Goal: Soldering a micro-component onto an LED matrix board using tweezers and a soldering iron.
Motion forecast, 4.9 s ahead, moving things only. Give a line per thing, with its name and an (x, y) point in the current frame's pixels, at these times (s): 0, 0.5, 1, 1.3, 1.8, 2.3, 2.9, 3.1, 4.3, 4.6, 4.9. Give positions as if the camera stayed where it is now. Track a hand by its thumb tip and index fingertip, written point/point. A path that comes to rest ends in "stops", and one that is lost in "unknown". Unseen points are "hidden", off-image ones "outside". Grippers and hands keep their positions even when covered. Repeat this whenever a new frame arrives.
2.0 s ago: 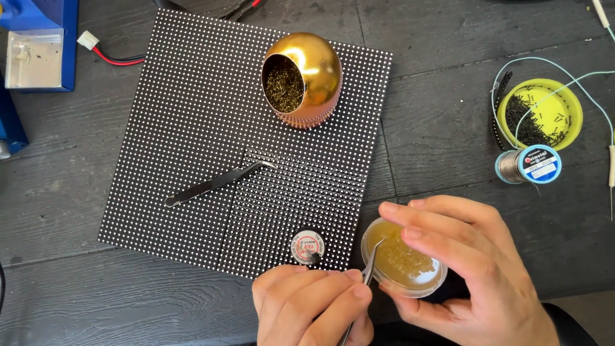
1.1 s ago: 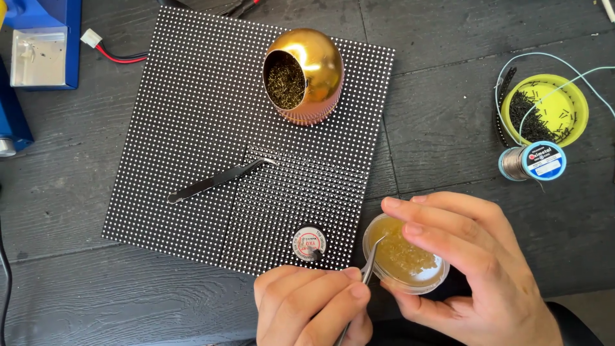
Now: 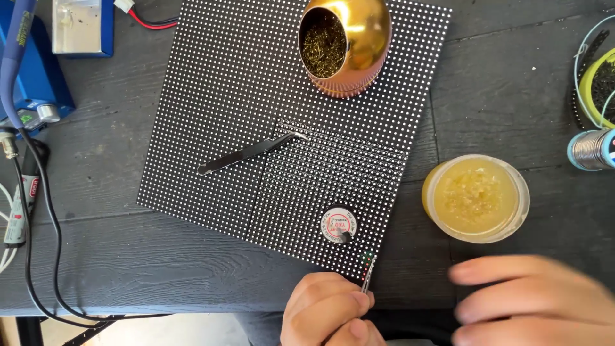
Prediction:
clear tub of yellow flux: (476, 198) (476, 198) (476, 198) (476, 198) (476, 198) (476, 198) (454, 234) (451, 239) (457, 231) (467, 203) (460, 200)
silver curved tweezers: (365, 286) (367, 280) (364, 280) (363, 281) (355, 296) (348, 292) (408, 299) (413, 299) (388, 310) (359, 323) (352, 309)
left hand: (350, 323)/(364, 319) (362, 312)/(373, 309) (364, 303)/(371, 298) (356, 303)/(361, 300) (343, 333)/(348, 327) (343, 319)/(338, 323) (403, 333)/(404, 308) (412, 323)/(418, 328) (382, 339)/(382, 333) outside/(343, 342) (340, 326)/(334, 335)
right hand: outside/(470, 318) (420, 323)/(450, 344) (400, 325)/(425, 344) (396, 324)/(420, 343) (400, 333)/outside unknown

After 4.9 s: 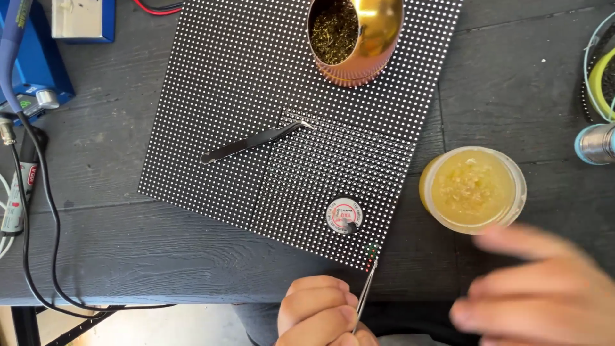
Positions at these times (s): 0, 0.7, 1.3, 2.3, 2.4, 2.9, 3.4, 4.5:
silver curved tweezers: (362, 301) (358, 295) (353, 303) (361, 295) (362, 295) (362, 296) (359, 298) (387, 321)
left hand: (350, 317)/(344, 326) (355, 316)/(357, 315) (350, 322)/(347, 320) (358, 319)/(364, 316) (357, 317)/(364, 317) (358, 322)/(363, 321) (353, 330)/(357, 325) (374, 342)/(374, 339)
right hand: (471, 329)/(469, 303) (406, 320)/(444, 344) (382, 327)/(419, 342) unknown

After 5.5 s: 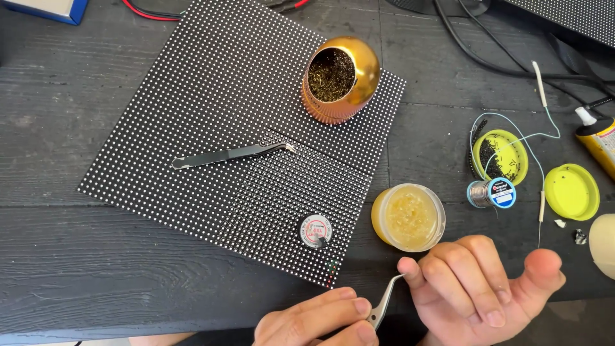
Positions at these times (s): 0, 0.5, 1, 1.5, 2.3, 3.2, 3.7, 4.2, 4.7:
silver curved tweezers: (378, 313) (374, 314) (371, 309) (359, 302) (340, 284) (345, 283) (344, 282) (343, 283) (336, 297)
left hand: (370, 324)/(370, 326) (367, 331)/(366, 326) (371, 327)/(357, 322) (365, 318)/(348, 318) (334, 325)/(320, 317) (347, 312)/(346, 298) (342, 307)/(343, 297) (340, 311)/(342, 302) (320, 327)/(326, 314)
right hand: (553, 258)/(506, 300) (553, 252)/(505, 294) (554, 258)/(501, 299) (565, 267)/(503, 306) (412, 325)/outside (394, 314)/(397, 341) (390, 313)/(394, 342) (367, 322)/(385, 338) (382, 318)/(389, 342)

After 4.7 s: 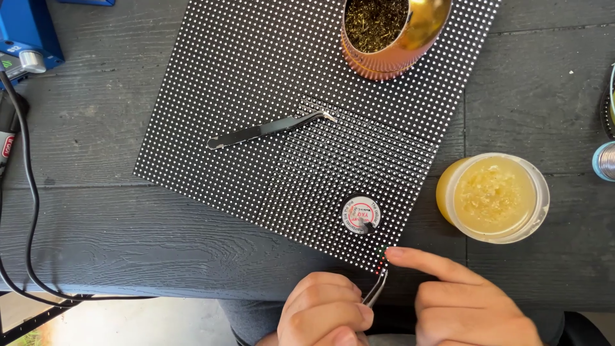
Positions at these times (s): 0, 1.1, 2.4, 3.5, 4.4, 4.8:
clear tub of yellow flux: (493, 197) (493, 197) (471, 237) (502, 203) (494, 193) (494, 193)
silver curved tweezers: (371, 297) (404, 300) (439, 295) (378, 309) (378, 290) (374, 294)
left hand: (347, 332)/(358, 313) (394, 336)/(385, 308) (429, 331)/(433, 328) (368, 328)/(364, 343) (369, 326)/(367, 321) (376, 327)/(374, 325)
right hand: (427, 332)/outside outside (455, 276)/(532, 255) (464, 236)/(542, 197) (420, 333)/(424, 342) (407, 342)/outside

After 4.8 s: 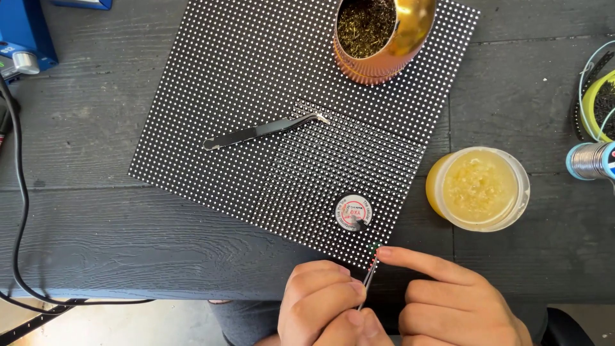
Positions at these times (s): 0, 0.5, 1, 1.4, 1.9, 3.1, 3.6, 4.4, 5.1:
silver curved tweezers: (366, 285) (365, 289) (366, 293) (369, 289) (370, 287) (371, 287) (372, 286) (363, 303) (260, 246)
left hand: (368, 316)/(366, 315) (357, 317)/(356, 316) (355, 320)/(349, 319) (365, 315)/(359, 311) (367, 315)/(363, 312) (372, 317)/(365, 312) (370, 318)/(368, 315) (362, 338)/(350, 337) (253, 305)/(205, 342)
right hand: (398, 331)/(406, 337) (390, 325)/(416, 342) (401, 328)/outside (411, 322)/outside (415, 320)/outside (403, 323)/outside (399, 327)/outside outside outside

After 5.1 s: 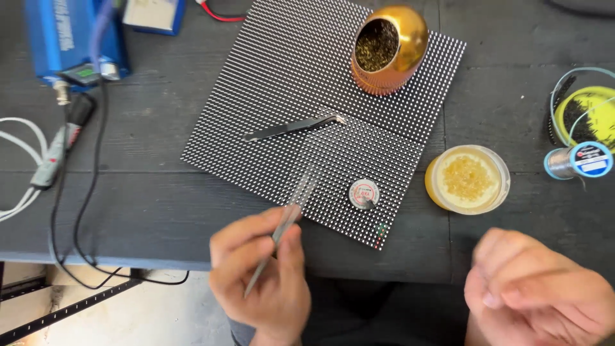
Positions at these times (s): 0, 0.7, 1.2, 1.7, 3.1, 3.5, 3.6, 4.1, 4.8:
silver curved tweezers: (281, 231) (223, 116) (234, 111) stops
blue and yellow soldering iron: (104, 17) (104, 17) (84, 2) outside outside outside outside outside outside
left hand: (290, 234)/(259, 247) (198, 174)/(180, 183) (105, 51)/(124, 57) outside/(61, 23) unknown
right hand: (489, 298)/(497, 286) outside outside outside outside unknown

